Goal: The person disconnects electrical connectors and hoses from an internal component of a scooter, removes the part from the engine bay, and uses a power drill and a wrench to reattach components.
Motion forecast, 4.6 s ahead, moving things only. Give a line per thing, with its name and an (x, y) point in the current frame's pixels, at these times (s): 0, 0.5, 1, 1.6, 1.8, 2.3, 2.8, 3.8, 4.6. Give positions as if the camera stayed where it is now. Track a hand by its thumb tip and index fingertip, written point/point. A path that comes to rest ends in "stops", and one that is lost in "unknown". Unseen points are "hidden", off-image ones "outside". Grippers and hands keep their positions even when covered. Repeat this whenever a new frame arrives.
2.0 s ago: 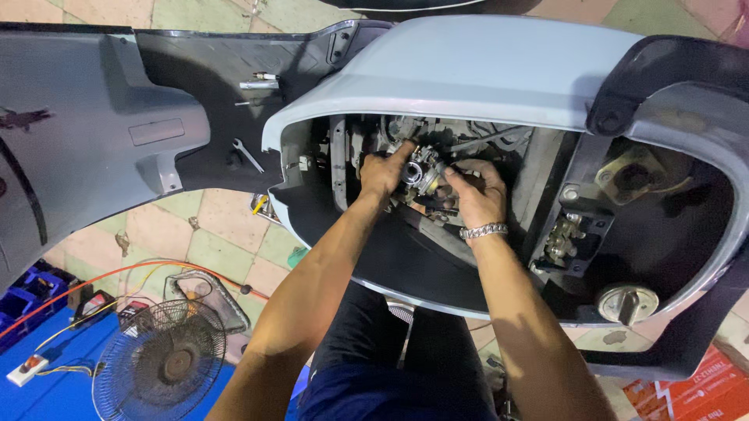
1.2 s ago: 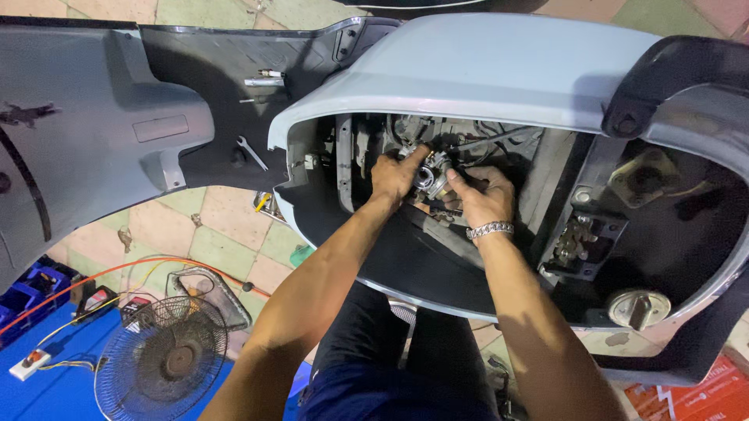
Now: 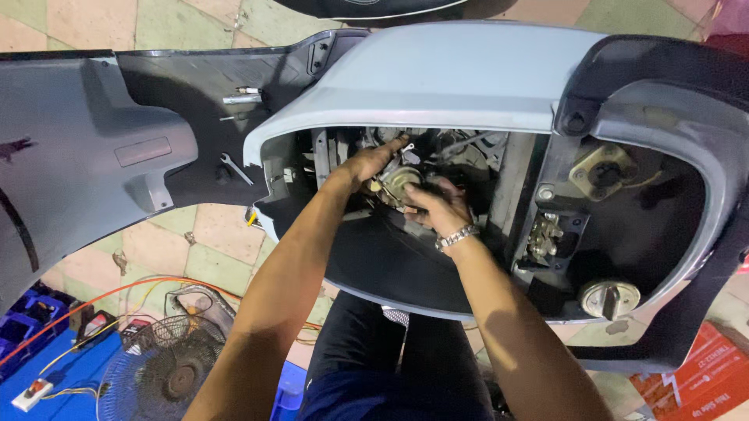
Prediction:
metal carburetor: (399, 180) (400, 167) (405, 153) (408, 152) (409, 151) (404, 143) (418, 154) (409, 148) (418, 130)
left hand: (403, 140)/(401, 149) (397, 152)/(368, 143) (412, 155)/(398, 140) (422, 171)/(387, 133) (416, 174)/(387, 131) (409, 157)/(391, 129) (419, 183)/(412, 132) (407, 169)/(385, 143) (409, 127)/(397, 118)
right hand: (412, 189)/(416, 183) (408, 188)/(416, 179) (414, 184)/(431, 182) (414, 208)/(435, 193) (413, 204)/(433, 192) (435, 173)/(414, 191) (423, 185)/(421, 200) (439, 185)/(448, 171) (427, 191)/(430, 184)

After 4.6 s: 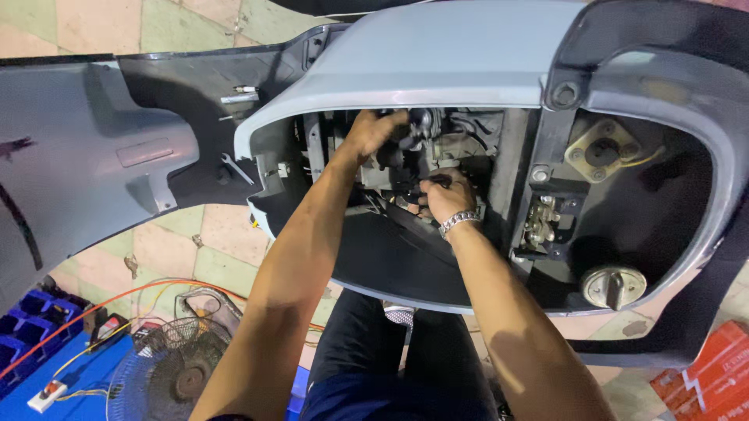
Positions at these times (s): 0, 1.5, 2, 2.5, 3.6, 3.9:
left hand: (405, 119)/(394, 111) (271, 151)/(257, 140) (251, 146)/(239, 137) (348, 204)/(338, 197) (400, 130)/(383, 109) (401, 129)/(383, 106)
right hand: (424, 183)/(428, 176) (283, 213)/(290, 199) (294, 215)/(301, 204) (362, 212)/(362, 204) (412, 151)/(417, 152) (409, 150)/(413, 149)

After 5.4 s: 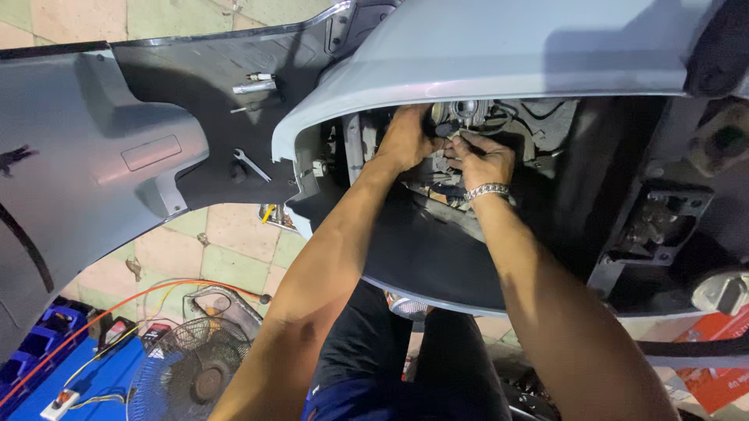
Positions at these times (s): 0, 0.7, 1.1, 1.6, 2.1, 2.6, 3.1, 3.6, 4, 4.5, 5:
metal carburetor: (460, 113) (462, 115) (462, 110) (459, 104) (475, 103) (463, 106) (463, 105) (472, 109) (472, 110) (473, 107) (467, 115)
left hand: (447, 146)/(436, 93) (454, 130)/(436, 94) (463, 131)/(436, 93) (460, 122)/(430, 95) (460, 100)/(458, 99) (451, 96)/(455, 90) (452, 97)/(459, 101) (458, 101)/(462, 108) stops
right hand: (455, 137)/(458, 134) (461, 137)/(462, 134) (464, 135)/(466, 138) (472, 147)/(475, 141) (496, 126)/(483, 122) (491, 116)/(480, 114) (490, 116)/(473, 114) (478, 124)/(478, 120) (475, 116)/(478, 115) (472, 114)/(480, 117) (470, 120)/(480, 111)

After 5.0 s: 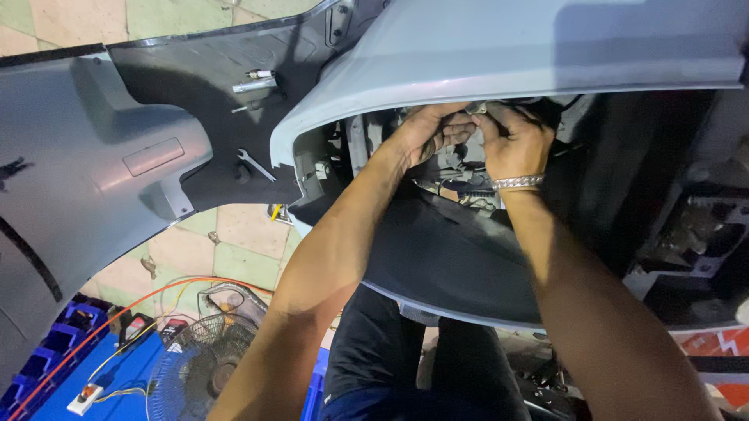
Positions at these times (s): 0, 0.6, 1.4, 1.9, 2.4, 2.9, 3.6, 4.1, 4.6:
black and red cordless drill: hidden hidden (622, 309) (546, 271) (570, 343) outside (452, 368) (571, 410) outside
left hand: (464, 98)/(472, 104) (465, 107)/(472, 113) (594, 313)/(591, 298) (513, 250)/(507, 241) (524, 282)/(513, 273) (406, 277)/(405, 273) (294, 154)/(289, 161) (345, 255)/(347, 242) (508, 288)/(523, 286)
right hand: (479, 114)/(489, 104) (460, 214)/(475, 192) (569, 301)/(578, 305) (518, 264)/(546, 271) (544, 340)/(515, 321) outside/(464, 374) (425, 405)/(429, 364) outside/(516, 388) outside/(568, 391)

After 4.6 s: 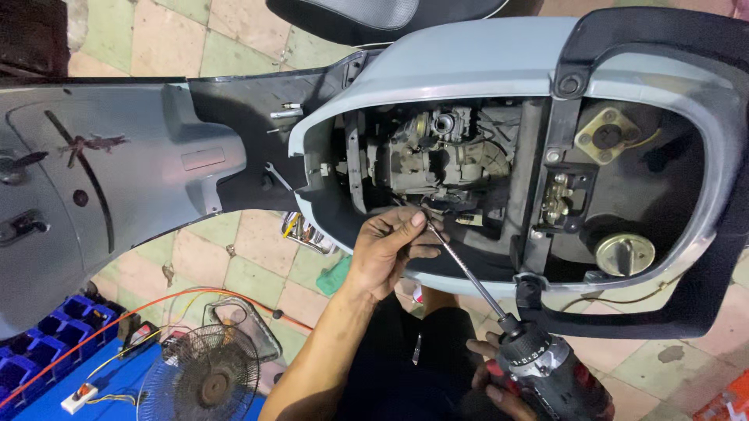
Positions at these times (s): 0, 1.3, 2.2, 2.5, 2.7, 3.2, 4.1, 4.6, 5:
black and red cordless drill: (554, 374) (523, 334) (491, 317) (399, 233) (396, 204) (394, 177) (412, 182) (420, 174) (420, 175)
small metal screw: (423, 205) (389, 163) (408, 175) hidden hidden hidden hidden hidden hidden
left hand: (416, 216)/(430, 219) (376, 158)/(391, 153) (398, 168)/(409, 170) (420, 158)/(423, 162) (421, 166)/(426, 170) (416, 164)/(418, 165) (422, 127)/(419, 124) (419, 122)/(414, 120) (421, 120)/(415, 119)
right hand: (490, 388)/(489, 345) (466, 350)/(476, 308) (431, 308)/(447, 269) (406, 264)/(430, 231) (402, 240)/(429, 204) (403, 210)/(426, 191) (421, 218)/(446, 199) (425, 214)/(461, 160) (424, 215)/(459, 166)

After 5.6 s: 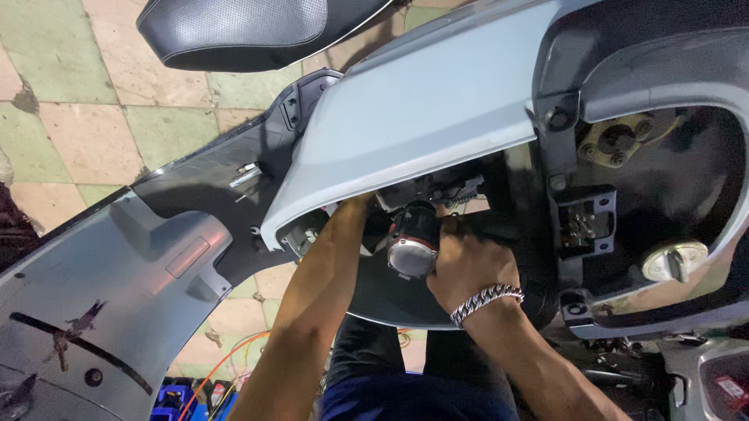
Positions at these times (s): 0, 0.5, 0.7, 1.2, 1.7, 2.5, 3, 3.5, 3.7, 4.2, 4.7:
metal carburetor: (406, 170) (406, 170) (406, 170) (406, 170) (406, 170) (406, 170) (406, 170) (406, 170) (406, 170) (406, 170) (417, 159)
black and red cordless drill: (414, 239) (406, 242) (408, 242) (406, 245) (409, 260) (415, 259) (449, 344) (477, 373) (472, 380) (459, 318) (435, 262)
left hand: (388, 137)/(379, 135) (389, 137)/(379, 137) (390, 137)/(380, 137) (392, 139)/(381, 140) (393, 140)/(382, 143) (404, 134)/(392, 139) (424, 278)/(426, 279) (457, 324)/(462, 319) (456, 333)/(462, 313) (454, 264)/(425, 272) (415, 180)/(406, 130)
right hand: (435, 272)/(451, 207) (434, 270)/(442, 202) (439, 264)/(440, 199) (438, 256)/(439, 204) (441, 252)/(436, 204) (452, 283)/(450, 253) (478, 337)/(463, 289) (490, 367)/(477, 310) (485, 361)/(478, 309) (484, 311)/(473, 283) (471, 287)/(465, 237)

